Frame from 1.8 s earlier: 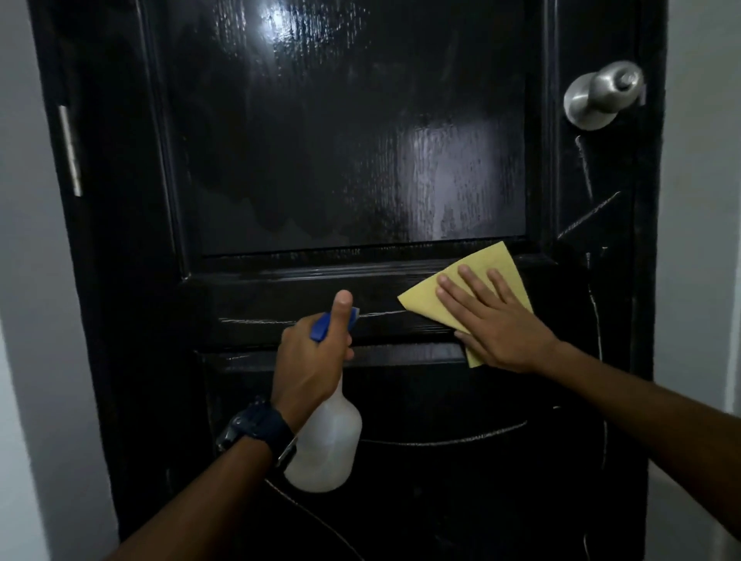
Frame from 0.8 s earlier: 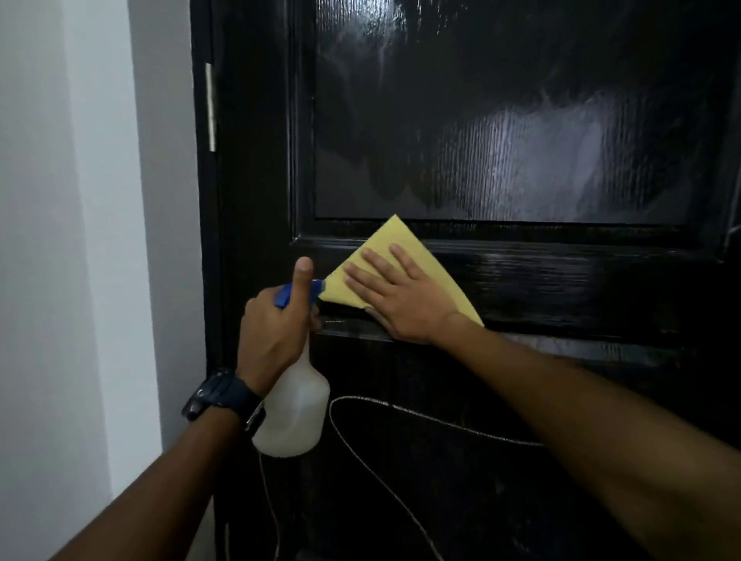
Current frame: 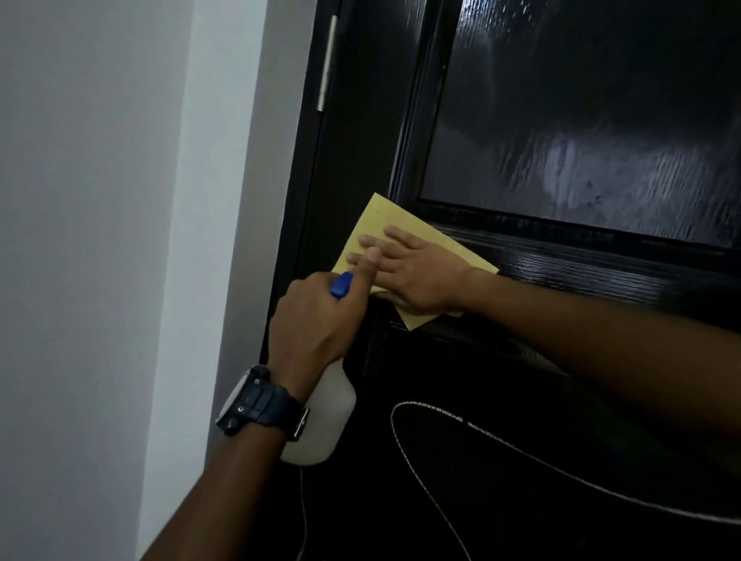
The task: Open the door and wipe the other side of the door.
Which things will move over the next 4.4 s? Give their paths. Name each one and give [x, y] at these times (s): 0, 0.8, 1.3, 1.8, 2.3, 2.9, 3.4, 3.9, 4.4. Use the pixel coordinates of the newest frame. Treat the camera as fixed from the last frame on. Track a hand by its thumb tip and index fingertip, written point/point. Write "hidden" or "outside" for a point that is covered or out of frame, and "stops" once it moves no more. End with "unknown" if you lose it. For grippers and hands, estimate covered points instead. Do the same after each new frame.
white spray bottle with blue trigger: [325, 399] [293, 420] [277, 433] [265, 420] [287, 450] [310, 455] [329, 473] [368, 472] [398, 469]
yellow cleaning cloth: [404, 257] [439, 274] [410, 343] [557, 364] [622, 388] [718, 433] outside outside outside
left hand: [372, 256]/[349, 313] [330, 297]/[318, 350] [316, 303]/[311, 360] [309, 299]/[303, 353] [331, 329]/[328, 383] [347, 341]/[349, 381] [362, 358]/[364, 394] [394, 357]/[403, 380] [409, 345]/[419, 387]
right hand: [381, 293]/[359, 265] [409, 299]/[399, 258] [383, 382]/[375, 343] [524, 385]/[507, 337] [585, 413]/[574, 362] [675, 447]/[677, 394] [733, 516]/outside outside [732, 541]/outside

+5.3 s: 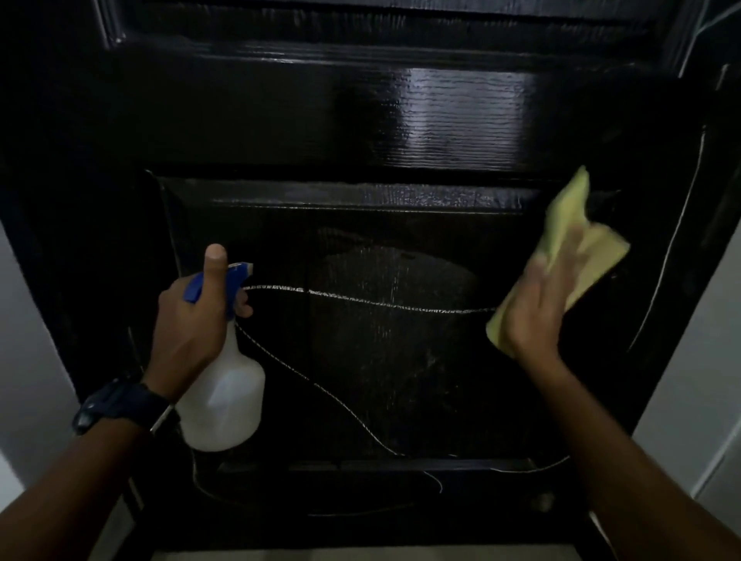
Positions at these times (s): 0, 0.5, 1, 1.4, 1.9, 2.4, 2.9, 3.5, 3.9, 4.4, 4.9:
white spray bottle with blue trigger: [225, 379] [221, 394] [237, 476] [237, 450] [221, 465] [202, 462] [209, 497] [177, 512] [128, 559] outside [96, 544]
yellow cleaning cloth: [565, 260] [477, 379] [469, 344] [405, 234] [398, 361] [393, 358] [288, 354] [269, 245] [360, 459] [429, 418] [153, 281]
left hand: [199, 248]/[252, 274] [203, 263]/[244, 306] [203, 357]/[251, 385] [201, 334]/[254, 356] [202, 347]/[246, 375] [202, 331]/[226, 369] [199, 365]/[210, 415] [170, 378]/[192, 422] [103, 431]/[153, 459] [96, 433]/[135, 476] [76, 406]/[107, 450]
right hand: [538, 259]/[573, 231] [452, 397]/[444, 351] [447, 372]/[425, 336] [376, 271]/[363, 211] [384, 392]/[351, 359] [374, 383]/[341, 344] [273, 388]/[239, 337] [245, 292]/[240, 216] [373, 474]/[336, 451] [447, 426]/[410, 404] [139, 328]/[130, 252]

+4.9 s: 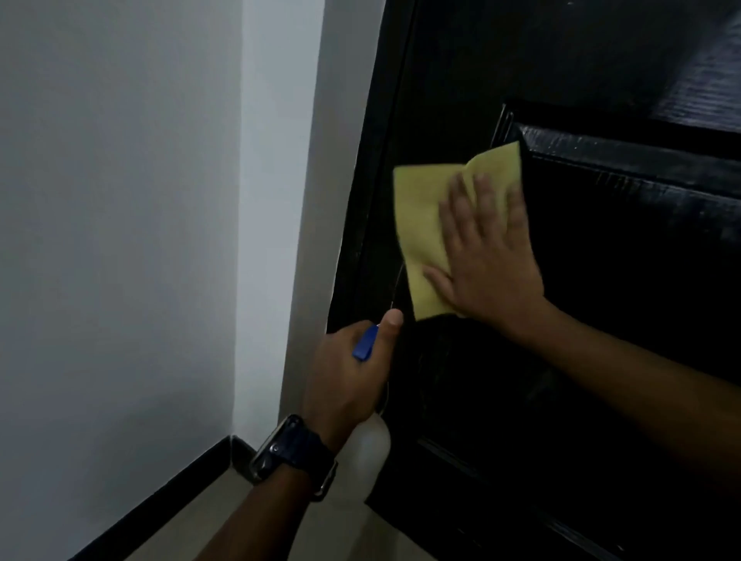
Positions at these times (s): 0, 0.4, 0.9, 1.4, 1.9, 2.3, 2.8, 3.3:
white spray bottle with blue trigger: [362, 442] [325, 465] [252, 527] [270, 505] [276, 520] [311, 554] outside outside
yellow cleaning cloth: [456, 226] [386, 375] [360, 449] [386, 363] [364, 457] [388, 491] [453, 507] [514, 551]
left hand: [396, 311]/[373, 362] [358, 344]/[343, 388] [286, 420]/[280, 458] [304, 400]/[297, 436] [310, 421]/[300, 458] [350, 457]/[334, 490] [411, 483]/[394, 520] [472, 546]/outside
right hand: [424, 265]/[451, 191] [367, 395]/[357, 348] [349, 474]/[332, 438] [389, 394]/[382, 348] [348, 475]/[344, 453] [379, 504]/[371, 479] [465, 539]/[448, 508] outside/[509, 552]

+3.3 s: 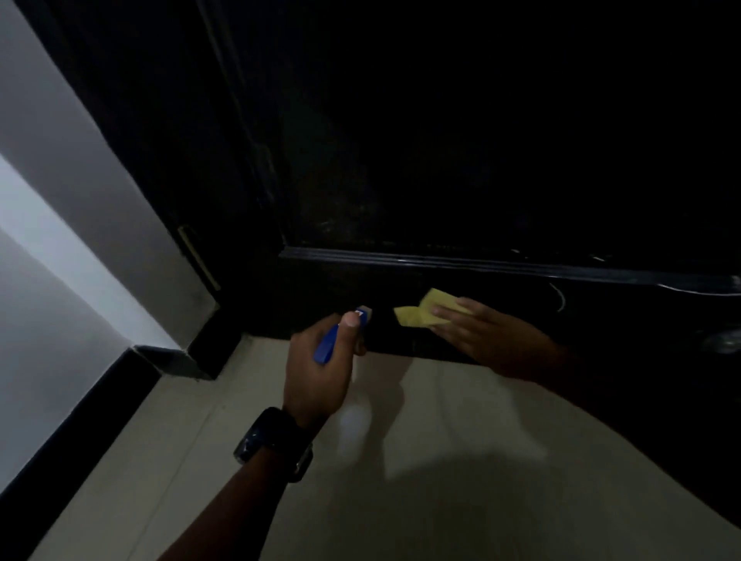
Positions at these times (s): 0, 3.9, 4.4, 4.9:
white spray bottle with blue trigger: [346, 416] [470, 372] [451, 379] [339, 368]
yellow cleaning cloth: [440, 311] [634, 373] [609, 321] [490, 287]
left hand: [346, 310]/[363, 342] [488, 271]/[493, 311] [458, 275]/[480, 307] [326, 263]/[357, 298]
right hand: [467, 335]/[435, 314] [663, 362]/[651, 357] [625, 313]/[634, 310] [493, 277]/[506, 270]

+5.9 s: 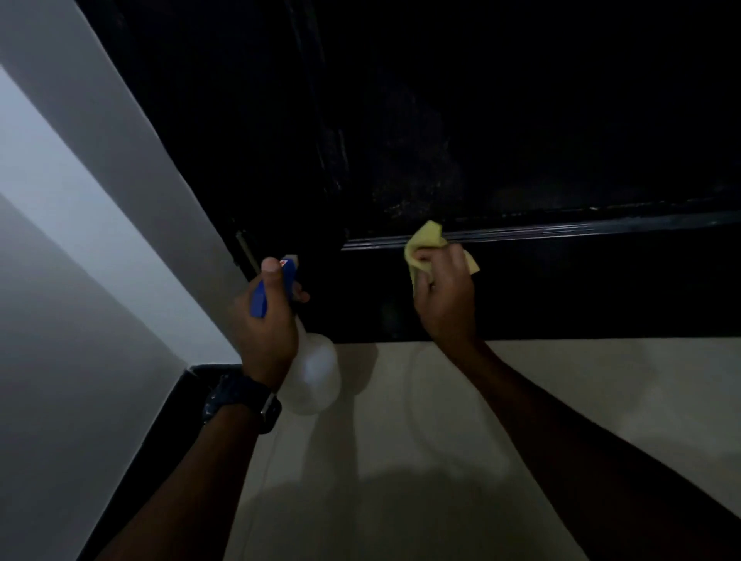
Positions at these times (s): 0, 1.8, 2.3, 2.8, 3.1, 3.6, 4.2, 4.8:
white spray bottle with blue trigger: [307, 356] hidden hidden outside outside hidden hidden hidden
yellow cleaning cloth: [435, 254] outside outside outside hidden hidden hidden outside
right hand: [427, 265]/[422, 256] outside unknown

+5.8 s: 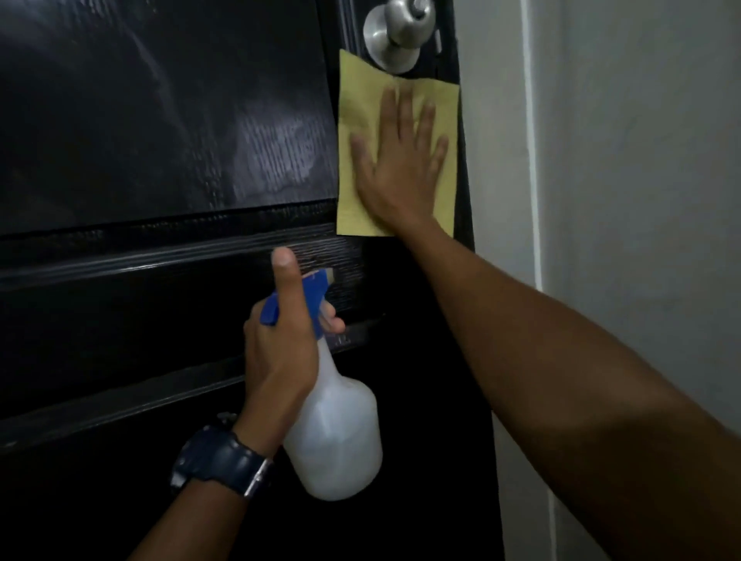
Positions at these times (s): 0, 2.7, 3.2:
white spray bottle with blue trigger: [330, 407] outside outside
yellow cleaning cloth: [396, 150] outside outside
left hand: [268, 258]/[340, 297] outside outside
right hand: [361, 132]/[395, 93] outside outside

